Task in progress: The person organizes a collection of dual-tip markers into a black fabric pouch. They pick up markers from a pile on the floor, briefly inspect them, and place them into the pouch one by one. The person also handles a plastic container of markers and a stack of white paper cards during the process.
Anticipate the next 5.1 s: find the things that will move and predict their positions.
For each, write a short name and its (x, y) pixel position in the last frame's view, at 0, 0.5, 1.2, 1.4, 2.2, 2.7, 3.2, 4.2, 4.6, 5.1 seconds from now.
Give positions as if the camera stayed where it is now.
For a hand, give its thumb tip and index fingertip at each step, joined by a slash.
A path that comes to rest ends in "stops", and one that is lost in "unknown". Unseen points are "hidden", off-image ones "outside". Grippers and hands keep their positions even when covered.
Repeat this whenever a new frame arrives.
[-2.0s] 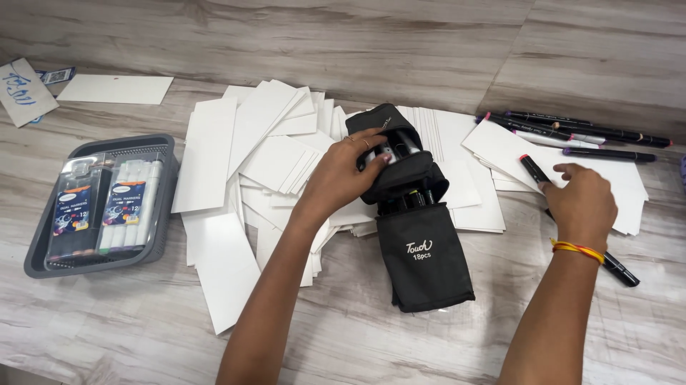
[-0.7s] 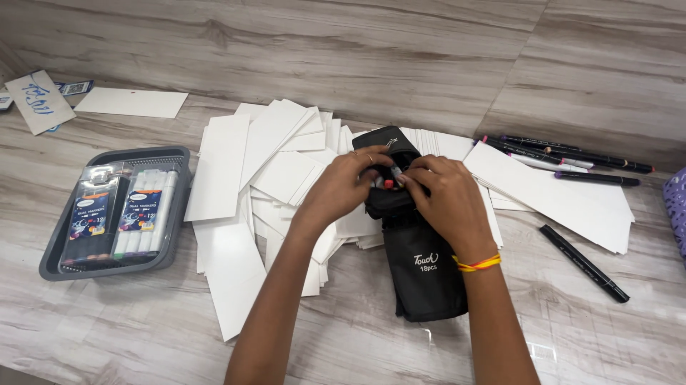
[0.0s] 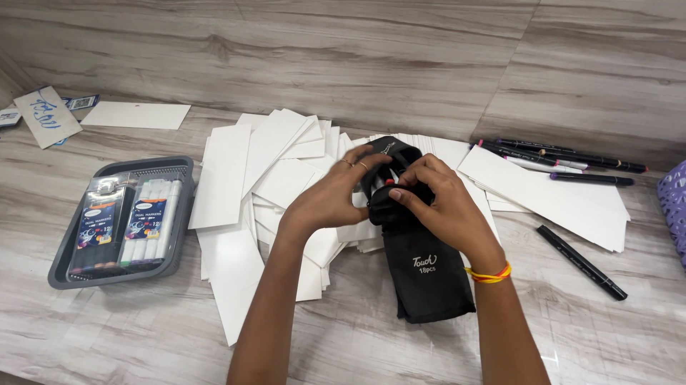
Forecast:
black fabric marker pouch: (394, 180) (379, 164) (352, 172) stops
stack of white cards: (544, 197) (544, 197) (544, 197) (553, 196) (559, 212) stops
black marker with purple ends: (592, 179) (592, 179) (592, 179) (592, 179) (592, 179) (611, 191) (613, 200) (528, 271) (551, 251) (551, 251)
white marker with pink ends: (541, 166) (541, 166) (541, 166) (541, 166) hidden hidden (541, 166) (555, 310) (556, 318) (556, 318)
white marker with purple ends: (565, 163) (565, 163) (565, 163) (565, 163) hidden hidden (572, 183) (576, 310) (570, 303) (570, 303)
black dual-tip marker: hidden hidden hidden hidden hidden hidden (535, 156) (549, 271) (583, 271) (583, 271)
black marker with orange ends: hidden hidden hidden hidden hidden hidden hidden (635, 189) (620, 173) (617, 176)
left hand: (367, 213)/(385, 160) (345, 175)/(361, 158) (396, 194)/(402, 180) (435, 249)/(439, 211) (438, 257)/(443, 231) (441, 260)/(446, 232) (440, 259)/(444, 233) (425, 256)/(432, 229) stops
right hand: (391, 194)/(402, 187) (430, 167)/(442, 154) (475, 186)/(477, 182) (501, 178)/(519, 163) (527, 170)/(515, 143) (536, 171)/(523, 143) (526, 176)/(534, 150) (533, 284)/(531, 241) (603, 191)/(623, 148) (617, 186)/(622, 171)

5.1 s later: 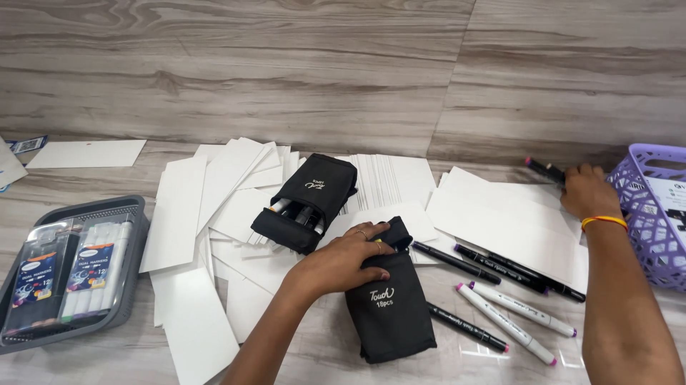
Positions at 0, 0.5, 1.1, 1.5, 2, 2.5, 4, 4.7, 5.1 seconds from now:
black marker with purple ends: (501, 268) (501, 268) (476, 209) (424, 205) (402, 213) (394, 220) (393, 247) hidden hidden
black marker with purple ends: (456, 263) (456, 263) (456, 263) hidden hidden hidden (449, 252) (415, 215) (272, 161)
black marker with coral-red ends: (551, 173) (475, 263) (449, 369) (449, 369) (449, 369) (449, 369) (455, 273) (382, 267) (351, 261)
black marker with orange ends: (563, 180) (489, 244) (502, 288) stops
left hand: (387, 281)/(391, 254) (390, 274)/(396, 259) (375, 244)/(383, 241) (353, 247)/(358, 222) (359, 233)/(363, 220) (371, 224)/(370, 218) (371, 269)/(368, 224) (389, 254)/(395, 221) (293, 192)/(290, 153)
right hand: (566, 188)/(568, 173) (493, 268)/(495, 258) (476, 214)/(485, 206) (397, 210)/(415, 173) (390, 240)/(430, 168) (386, 234)/(398, 197) (443, 271)/(444, 249) (403, 225)/(401, 211) (409, 215)/(406, 201)

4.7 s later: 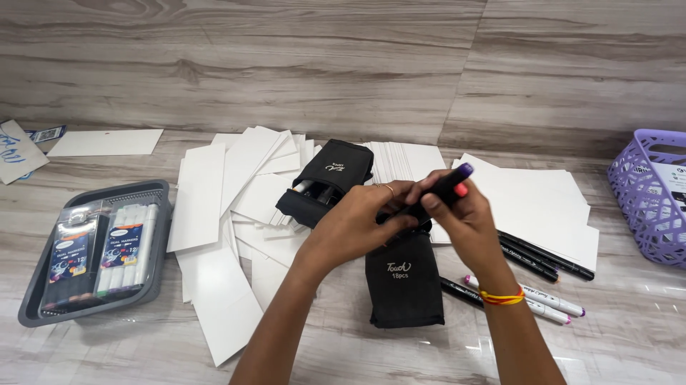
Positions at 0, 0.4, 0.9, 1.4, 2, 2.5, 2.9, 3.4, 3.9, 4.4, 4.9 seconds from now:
black marker with purple ends: (439, 187) (306, 137) (313, 188) (344, 214) (344, 248) hidden hidden hidden hidden hidden hidden
black marker with coral-red ends: (437, 200) (419, 192) (386, 198) (370, 200) (377, 206) (389, 202) (378, 200) (371, 211) (352, 215) (340, 195) (343, 188)
left hand: (413, 225)/(418, 195) (323, 168)/(321, 132) (328, 195)/(333, 183) (332, 218)/(336, 183) (369, 250)/(345, 201) (364, 231)/(362, 223) (337, 202)/(336, 195) (339, 209)/(334, 174) (346, 198)/(341, 186) (328, 208)/(328, 206) (327, 203)/(332, 198)
right hand: (427, 197)/(424, 186) (434, 187)/(429, 175) (387, 208)/(389, 197) (374, 218)/(372, 201) (379, 211)/(376, 197) (385, 206)/(383, 198) (391, 205)/(388, 193) (375, 216)/(376, 202) (358, 228)/(348, 207) (340, 208)/(342, 183) (391, 195)/(393, 182)

